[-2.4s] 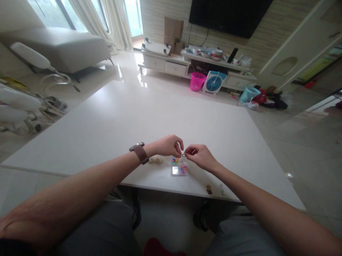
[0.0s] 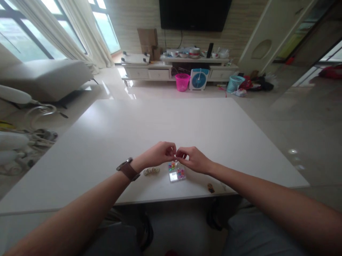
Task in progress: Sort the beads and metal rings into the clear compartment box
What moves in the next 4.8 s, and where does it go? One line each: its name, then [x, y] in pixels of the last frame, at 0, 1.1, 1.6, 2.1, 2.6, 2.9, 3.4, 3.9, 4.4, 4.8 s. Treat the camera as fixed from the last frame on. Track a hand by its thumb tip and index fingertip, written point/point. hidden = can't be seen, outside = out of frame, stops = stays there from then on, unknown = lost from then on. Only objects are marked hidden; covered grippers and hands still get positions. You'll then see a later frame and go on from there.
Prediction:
rose-gold ring: [160, 157] [160, 157] [163, 157] [164, 157] [164, 157] [176, 158] hidden hidden hidden hidden
silver ring: [158, 159] [158, 159] [158, 159] [158, 159] [158, 159] [158, 159] [158, 159] [158, 159] [163, 157] [168, 159]
left hand: [177, 159]/[174, 157] [163, 157]/[162, 156] [162, 157]/[160, 157] [164, 158]/[161, 157] [163, 156]/[161, 157] [173, 159]/[173, 161] [177, 162]/[180, 163] [151, 158]/[152, 157] [163, 155]/[163, 157] [162, 157]/[163, 158]
right hand: [178, 159]/[178, 160] [180, 164]/[179, 167] [181, 162]/[180, 164] [182, 161]/[182, 163] [184, 159]/[182, 160] [185, 156]/[184, 158] [188, 152]/[187, 154] [187, 155]/[186, 158] stops

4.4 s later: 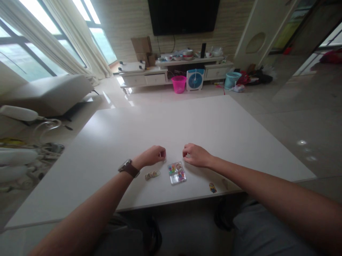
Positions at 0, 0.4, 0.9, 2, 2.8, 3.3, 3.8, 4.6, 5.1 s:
clear compartment box of beads: [177, 173] [177, 173] [177, 173] [176, 173] [182, 161] [182, 162] [181, 166] stops
bunch of gold and silver rings: [152, 175] [152, 175] [152, 175] [152, 176] [158, 171] [159, 170] [161, 168] [158, 169] [158, 169]
silver ring: [164, 160] [169, 162] [176, 165] hidden hidden hidden hidden hidden hidden
left hand: [162, 159]/[163, 160] [162, 160]/[162, 161] [176, 165]/[177, 166] [155, 179]/[151, 171] [152, 174]/[157, 168] [160, 172]/[160, 168] [161, 168]/[159, 165] [184, 177]/[191, 176] [182, 242]/[208, 221]
right hand: [186, 158]/[185, 160] [186, 158]/[184, 160] [186, 158]/[184, 159] [183, 185]/[167, 167] [188, 168]/[175, 155] [188, 168]/[174, 155] [187, 172]/[173, 158] [213, 185]/[205, 170] outside/[176, 250]

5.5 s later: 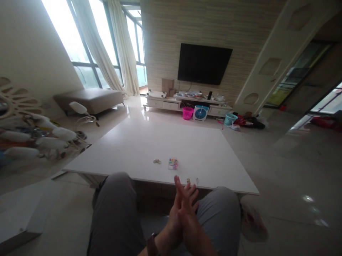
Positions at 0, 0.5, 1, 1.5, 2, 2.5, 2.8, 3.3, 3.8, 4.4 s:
gold ring: hidden hidden hidden hidden hidden hidden hidden [160, 157] [168, 161] [168, 161]

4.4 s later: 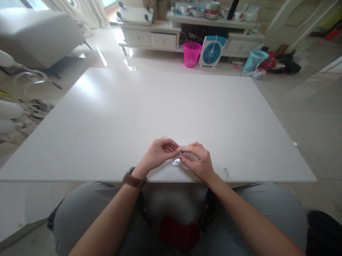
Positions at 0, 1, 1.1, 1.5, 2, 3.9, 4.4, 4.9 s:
gold ring: [178, 150] [178, 152] [177, 152] [177, 154] [178, 154] [180, 161] [180, 161] hidden
left hand: [182, 152]/[180, 151] [182, 154]/[180, 152] [181, 155]/[179, 152] [181, 159]/[179, 153] [179, 157]/[176, 151] unknown
right hand: [179, 156]/[179, 151] [182, 154]/[179, 152] [181, 156]/[178, 153] [182, 157]/[178, 155] [182, 157]/[179, 156] [181, 160]/[179, 159] stops

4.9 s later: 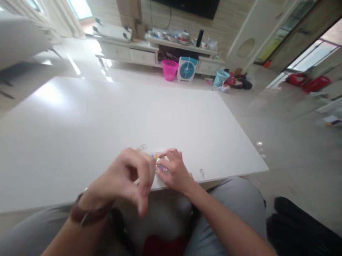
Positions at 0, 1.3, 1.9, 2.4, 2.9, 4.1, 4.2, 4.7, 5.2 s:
silver ring: [144, 146] [144, 146] [144, 146] [144, 146] [144, 146] hidden hidden [133, 153] [142, 154]
right hand: [156, 168]/[154, 167] [160, 162]/[156, 163] [158, 164]/[154, 164] [158, 165]/[154, 165] [159, 164]/[154, 165] [159, 164]/[155, 165] [160, 164]/[156, 164] [159, 165]/[155, 165] [161, 162]/[158, 162]

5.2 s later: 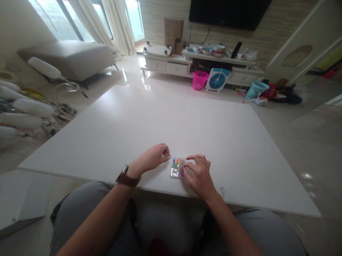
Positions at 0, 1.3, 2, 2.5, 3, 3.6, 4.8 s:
left hand: [168, 157]/[167, 159] [188, 188]/[192, 168] [170, 161]/[172, 153] [156, 158]/[156, 160] [160, 157]/[162, 160] [160, 156]/[163, 161] [167, 160]/[167, 164]
right hand: [186, 169]/[182, 168] [137, 215]/[141, 190] [153, 205]/[147, 192] [161, 198]/[153, 189] [161, 196]/[153, 188] [162, 196]/[153, 189] [126, 197]/[123, 180]

